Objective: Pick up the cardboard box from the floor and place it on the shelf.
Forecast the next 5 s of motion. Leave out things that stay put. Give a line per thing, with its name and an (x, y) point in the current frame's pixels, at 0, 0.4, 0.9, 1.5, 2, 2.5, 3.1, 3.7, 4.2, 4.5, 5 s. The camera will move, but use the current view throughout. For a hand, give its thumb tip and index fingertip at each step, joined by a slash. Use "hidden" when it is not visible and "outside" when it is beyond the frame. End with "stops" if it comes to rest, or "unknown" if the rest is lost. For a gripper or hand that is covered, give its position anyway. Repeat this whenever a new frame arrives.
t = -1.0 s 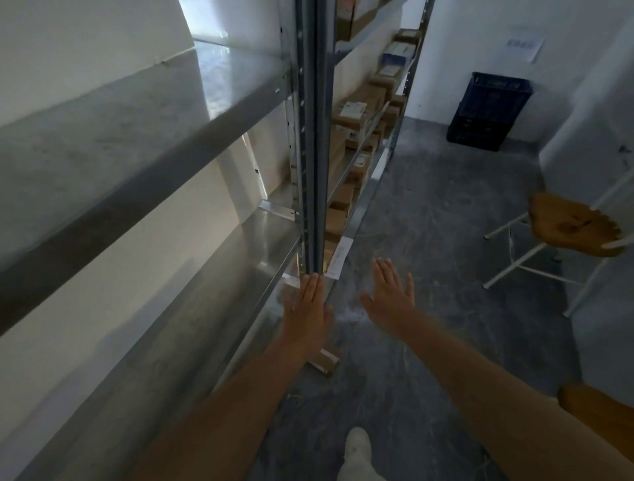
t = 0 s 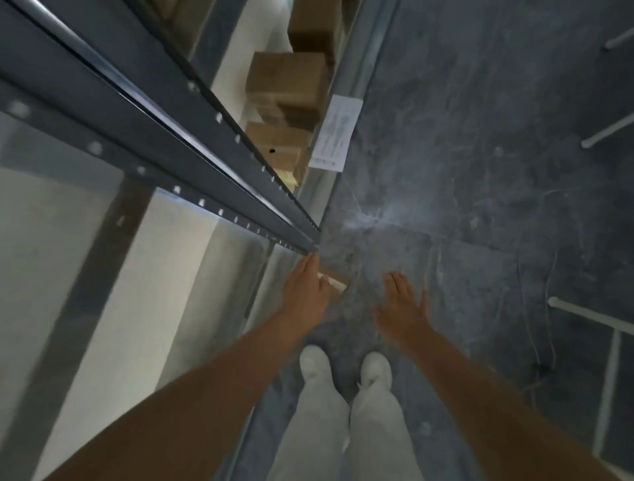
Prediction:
small cardboard box with white shipping label: (330, 282) (330, 282) (330, 283) (426, 214) hidden outside hidden hidden hidden hidden hidden
left hand: (323, 275)/(315, 250) (312, 287)/(307, 282) unknown
right hand: (376, 301)/(388, 270) (356, 309)/(366, 290) (346, 305)/(342, 302) (459, 225)/(464, 234) unknown

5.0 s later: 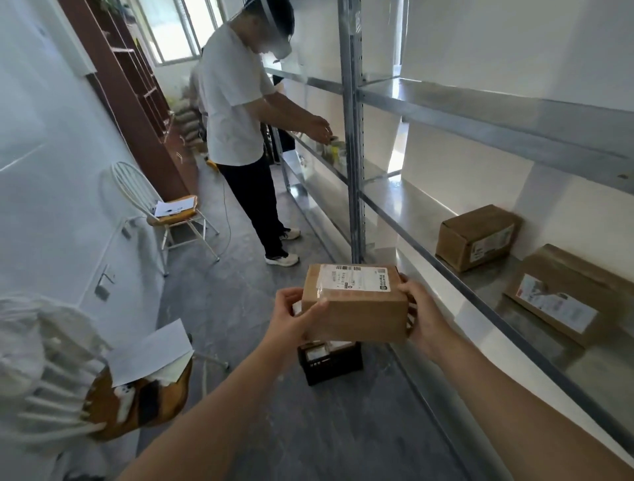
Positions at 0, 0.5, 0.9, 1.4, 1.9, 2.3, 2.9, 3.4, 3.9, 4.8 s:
small cardboard box with white shipping label: (355, 303) (316, 297) (268, 258) (231, 257) (240, 237) (271, 218) (285, 223) (281, 225) (302, 259) (317, 325)
left hand: (326, 301)/(309, 291) (299, 285)/(283, 268) (249, 251)/(240, 242) (207, 255)/(222, 258) (221, 236)/(228, 240) (255, 220)/(256, 222) (271, 225)/(272, 226) (271, 225)/(273, 230) (289, 258)/(294, 255) (306, 318)/(313, 315)
right hand: (399, 285)/(385, 281) (351, 273)/(347, 282) (288, 257)/(288, 262) (239, 268)/(252, 250) (249, 246)/(253, 231) (283, 219)/(281, 214) (296, 219)/(295, 218) (285, 223)/(291, 221) (305, 261)/(317, 263) (307, 327)/(318, 338)

